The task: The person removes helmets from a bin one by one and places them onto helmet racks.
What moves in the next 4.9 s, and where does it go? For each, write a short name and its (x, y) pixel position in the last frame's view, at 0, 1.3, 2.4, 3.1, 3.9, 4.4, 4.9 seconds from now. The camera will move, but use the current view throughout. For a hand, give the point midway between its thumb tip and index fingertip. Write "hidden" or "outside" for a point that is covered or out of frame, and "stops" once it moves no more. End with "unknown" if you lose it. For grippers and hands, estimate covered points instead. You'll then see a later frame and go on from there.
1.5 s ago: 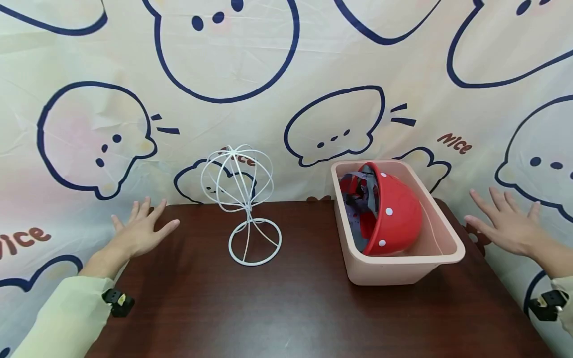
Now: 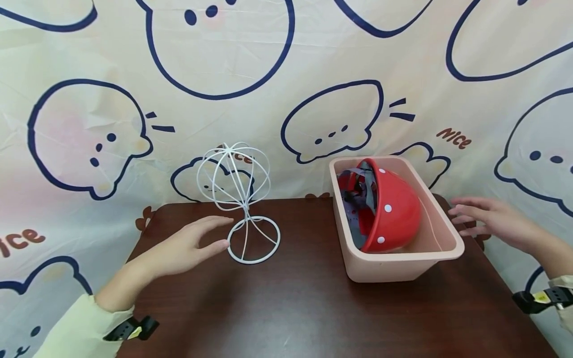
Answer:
left hand: (225, 232) (308, 212) (361, 206) (377, 215) (376, 215) (376, 214) (371, 209)
right hand: (447, 205) (435, 214) stops

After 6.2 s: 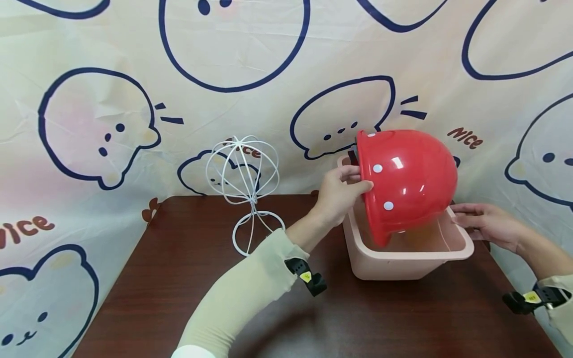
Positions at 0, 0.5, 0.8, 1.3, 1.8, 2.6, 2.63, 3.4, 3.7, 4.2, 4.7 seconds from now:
red hard hat: (406, 182) (399, 172) (399, 162) (389, 153) (388, 151) (386, 149) (386, 149) (379, 133) (371, 129) (350, 121) (326, 111)
left hand: (365, 176) (355, 168) (347, 163) (336, 160) (333, 161) (337, 168) (337, 169) (325, 161) (316, 160) (295, 157) (272, 151)
right hand: (444, 214) (444, 208) (447, 196) (425, 194) (414, 191) (419, 183) (419, 182) (416, 170) (410, 166) (390, 157) (366, 147)

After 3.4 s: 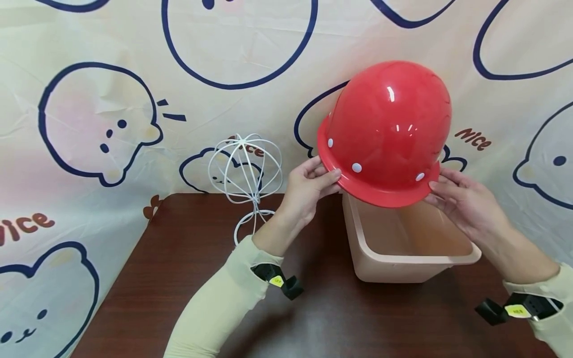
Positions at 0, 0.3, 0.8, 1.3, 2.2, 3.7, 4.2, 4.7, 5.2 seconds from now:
red hard hat: (387, 133) (379, 129) (357, 120) (332, 110) (282, 104) (245, 128) (246, 137) (247, 152) (247, 161)
left hand: (330, 162) (321, 160) (300, 157) (277, 150) (229, 144) (196, 162) (198, 167) (201, 181) (202, 189)
right hand: (424, 172) (418, 168) (398, 159) (373, 148) (326, 141) (288, 156) (287, 163) (285, 178) (284, 185)

